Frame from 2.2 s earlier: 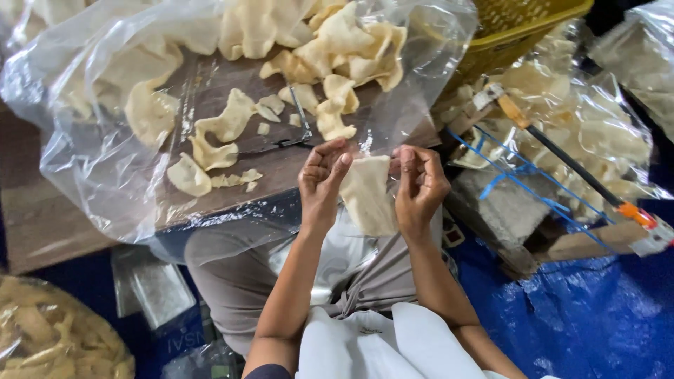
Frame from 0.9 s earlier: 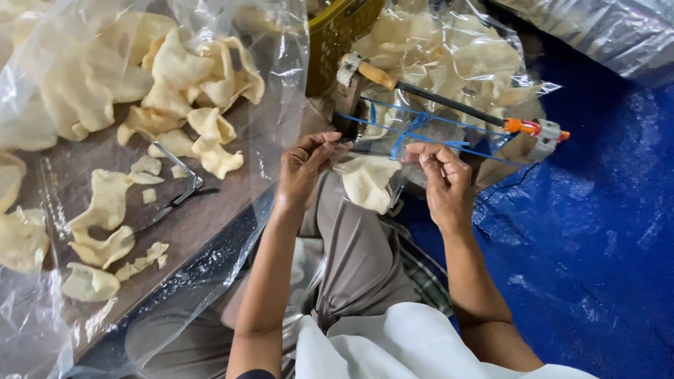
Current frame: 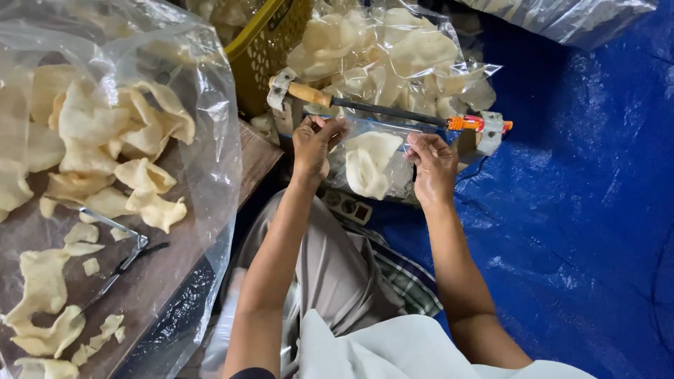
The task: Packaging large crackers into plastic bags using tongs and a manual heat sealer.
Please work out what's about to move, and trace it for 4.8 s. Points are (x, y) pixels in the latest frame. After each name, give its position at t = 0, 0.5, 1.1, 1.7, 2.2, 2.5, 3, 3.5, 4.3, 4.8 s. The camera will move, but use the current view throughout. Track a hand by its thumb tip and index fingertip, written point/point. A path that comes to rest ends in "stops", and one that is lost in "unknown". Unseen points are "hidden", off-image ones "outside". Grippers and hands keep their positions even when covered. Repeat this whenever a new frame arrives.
small clear bag with cracker: (371, 161) (377, 155) (378, 158) (362, 215) (310, 200) (269, 63) hidden hidden hidden hidden
left hand: (341, 120)/(322, 125) (348, 112)/(326, 120) (347, 117)/(325, 126) (336, 185)/(336, 184) (280, 181)/(282, 171) (222, 208)/(203, 183) (146, 269)/(144, 251) (156, 286)/(157, 271) (248, 267)/(250, 272) (231, 292)/(230, 285)
right hand: (411, 136)/(416, 139) (421, 126)/(423, 127) (419, 130)/(423, 130) (390, 165)/(392, 169) (334, 211)/(333, 177) (295, 77)/(293, 79) (217, 219)/(223, 222) (253, 248)/(259, 244) (236, 275)/(229, 264) (211, 272)/(212, 268)

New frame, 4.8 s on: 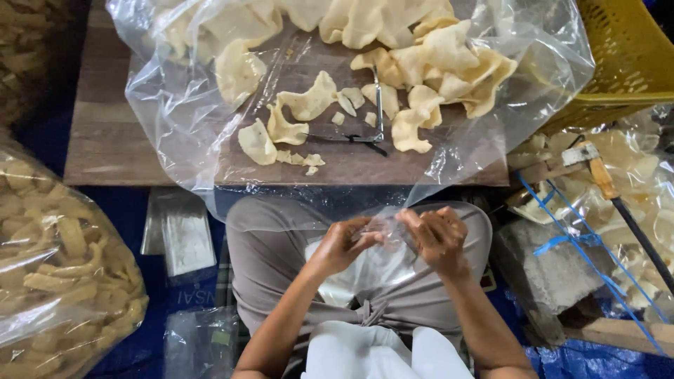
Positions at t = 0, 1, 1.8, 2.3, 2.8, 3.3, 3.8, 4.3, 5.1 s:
metal tongs: (368, 126) (368, 90) (384, 91) (395, 168) (436, 130) (429, 162) (406, 188) (402, 200) (377, 183)
small clear plastic bag: (381, 247) (275, 216) (284, 194) (326, 206) (357, 187) (373, 199) (375, 210) (380, 212) (360, 217)
wavy pale cracker: (310, 98) (310, 98) (318, 92) (355, 168) (361, 172) (370, 193) (372, 207) (380, 208) (356, 226)
left hand: (383, 237)/(380, 231) (266, 192)/(268, 184) (273, 161)/(281, 176) (313, 190)/(322, 199) (342, 204)/(352, 174) (360, 212)/(366, 174) (361, 187)/(353, 219) (366, 177)/(386, 171) (353, 223)/(356, 208)
right hand: (402, 216)/(402, 213) (366, 109)/(383, 110) (406, 100)/(400, 94) (444, 155)/(410, 162) (465, 149)/(458, 129) (454, 179)/(443, 160) (428, 188)/(421, 184) (418, 204)/(413, 201) (397, 184)/(397, 182)

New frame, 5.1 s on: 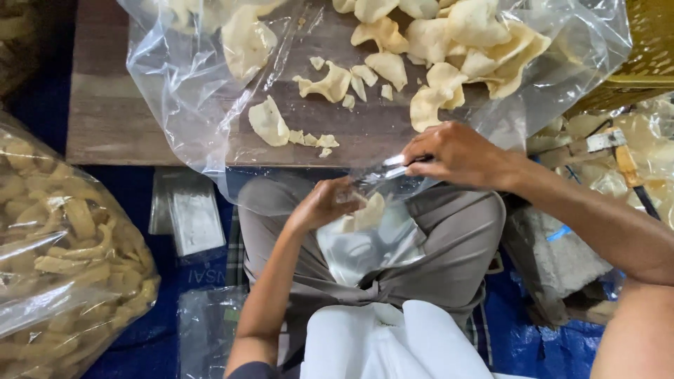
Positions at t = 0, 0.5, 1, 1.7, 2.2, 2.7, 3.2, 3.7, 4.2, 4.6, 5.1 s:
metal tongs: (390, 169) (416, 96) (425, 84) (458, 140) (457, 77) (359, 129) stops
small clear plastic bag: (369, 202) (329, 198) (327, 166) (385, 170) (346, 175) (343, 172) (393, 195) (463, 231) (503, 265) (533, 294) (590, 293)
wavy pale cracker: (365, 213) (316, 186) (327, 171) (360, 171) (343, 178) (342, 172) (392, 197) (460, 234) (501, 267) (530, 296) (587, 291)
small oval cracker piece: (388, 68) (388, 68) (388, 58) (423, 168) hidden hidden hidden hidden hidden hidden hidden
left hand: (362, 209)/(365, 194) (271, 172)/(310, 151) (328, 204)/(316, 155) (346, 202)/(351, 149) (342, 220)/(332, 148) (302, 164)/(324, 138) (363, 172)/(386, 155) (430, 209)/(456, 179) (474, 210)/(487, 213) (522, 241)/(534, 228) (572, 253)/(577, 248)
right hand: (410, 171)/(411, 169) (418, 107)/(422, 90) (432, 101)/(441, 89) (487, 142)/(482, 128) (491, 110)/(492, 92) (359, 128)/(371, 106) (403, 202)/(409, 176) (539, 224)/(512, 203) (587, 290)/(565, 292) (601, 325)/(597, 308) (624, 329)/(627, 337)

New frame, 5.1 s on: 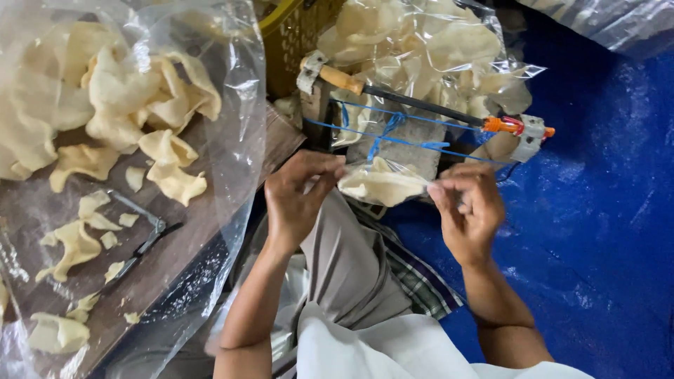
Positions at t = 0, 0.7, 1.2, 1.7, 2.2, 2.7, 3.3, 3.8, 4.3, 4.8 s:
small clear plastic bag: (384, 183) (402, 152) (405, 148) (407, 170) (393, 206) (364, 218) hidden hidden hidden hidden
small clear plastic bag: hidden hidden hidden hidden hidden hidden hidden (274, 278) (265, 277) (232, 317)
wavy pale cracker: (382, 184) (401, 154) (402, 151) (405, 173) (394, 208) (364, 218) hidden hidden hidden hidden
left hand: (345, 170)/(339, 167) (379, 104)/(356, 115) (382, 99)/(357, 110) (402, 154)/(394, 138) (336, 173)/(342, 183) (326, 186)/(320, 166) (159, 264)/(158, 244) (184, 294)/(185, 279) (203, 270)/(206, 258) (251, 284)/(250, 281)
right hand: (432, 180)/(439, 183) (452, 131)/(456, 134) (454, 127)/(457, 129) (450, 153)/(450, 152) (438, 174)/(441, 179) (369, 231)/(373, 216) (306, 201)/(311, 222) (274, 241)/(277, 239) (269, 240)/(271, 238) (243, 301)/(242, 293)

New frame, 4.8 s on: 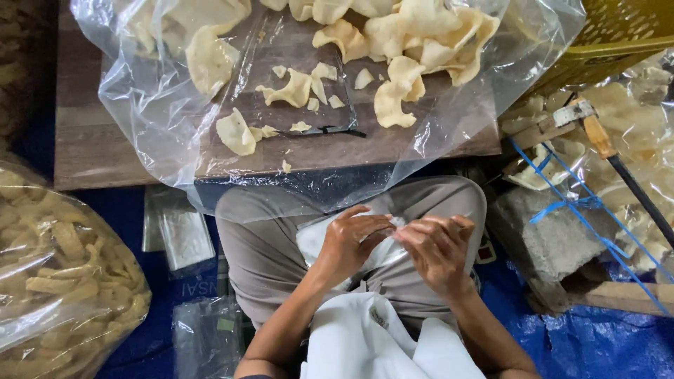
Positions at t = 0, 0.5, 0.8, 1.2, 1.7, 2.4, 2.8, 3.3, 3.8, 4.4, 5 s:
metal tongs: (339, 120) (339, 120) (339, 120) (351, 98) (454, 80) (430, 63) (446, 69) (451, 120) (414, 158) (356, 102) (332, 91)
small clear plastic bag: (374, 240) (358, 243) (290, 214) (249, 234) (311, 191) (324, 179) (328, 163) (326, 126) (365, 166) (278, 198) (274, 193)
large pale cracker: (419, 23) (419, 23) (419, 23) (419, 23) (419, 23) (428, 24) (412, 32) (383, 119) (357, 166) (273, 190) (258, 187)
left hand: (390, 231)/(394, 228) (360, 235)/(363, 233) (256, 212)/(274, 212) (218, 232)/(225, 227) (285, 171)/(289, 172) (294, 165)/(303, 158) (300, 144)/(307, 152) (320, 130)/(321, 141) (360, 175)/(356, 166) (230, 179)/(247, 157) (258, 197)/(257, 177)
right hand: (395, 237)/(393, 231) (364, 228)/(368, 228) (335, 146)/(356, 114) (349, 125)/(371, 124) (453, 101)/(474, 80) (435, 71)/(445, 63) (466, 85)/(471, 72) (483, 122)/(476, 109) (442, 163)/(433, 148) (374, 110)/(377, 101) (344, 100)/(349, 87)

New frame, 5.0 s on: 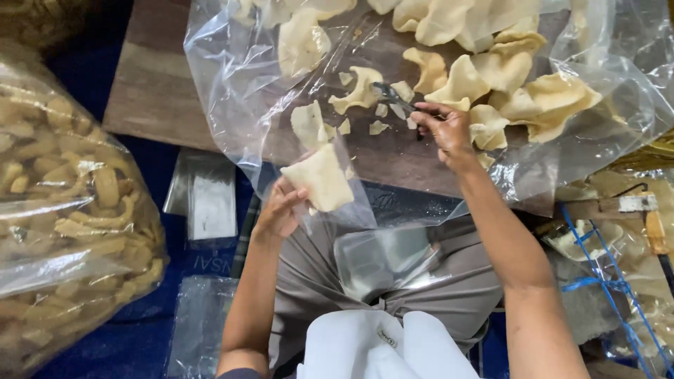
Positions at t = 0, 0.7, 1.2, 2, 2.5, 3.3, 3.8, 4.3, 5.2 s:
metal tongs: (402, 102) (491, 144) (502, 174) (442, 116) (360, 141) (453, 131) (515, 170) (593, 187) (517, 203)
small clear plastic bag: (326, 187) (373, 185) (381, 217) (373, 169) (314, 202) (332, 187) (426, 196) (440, 192) (432, 205)
large pale cracker: (319, 179) (362, 193) (372, 223) (375, 177) (311, 199) (330, 202) (407, 207) (418, 203) (412, 221)
curled cracker piece: (358, 92) (408, 160) (420, 188) (369, 103) stops
flat speckled cracker: (309, 124) (309, 124) (309, 124) (309, 124) (309, 124) (385, 152) (492, 210) (519, 198) (458, 208)
left hand: (310, 187)/(312, 166) (362, 192)/(371, 164) (383, 198)/(392, 179) (353, 180)/(356, 160) (302, 207)/(287, 180) (319, 220)/(319, 179) (387, 220)/(402, 163) (407, 220)/(418, 185) (403, 219)/(412, 183)
right hand: (411, 114)/(418, 103) (517, 160)/(515, 137) (531, 192)/(529, 172) (447, 126)/(457, 112) (364, 156)/(372, 143) (478, 148)/(481, 139) (532, 192)/(534, 178) (612, 222)/(613, 194) (546, 223)/(537, 200)

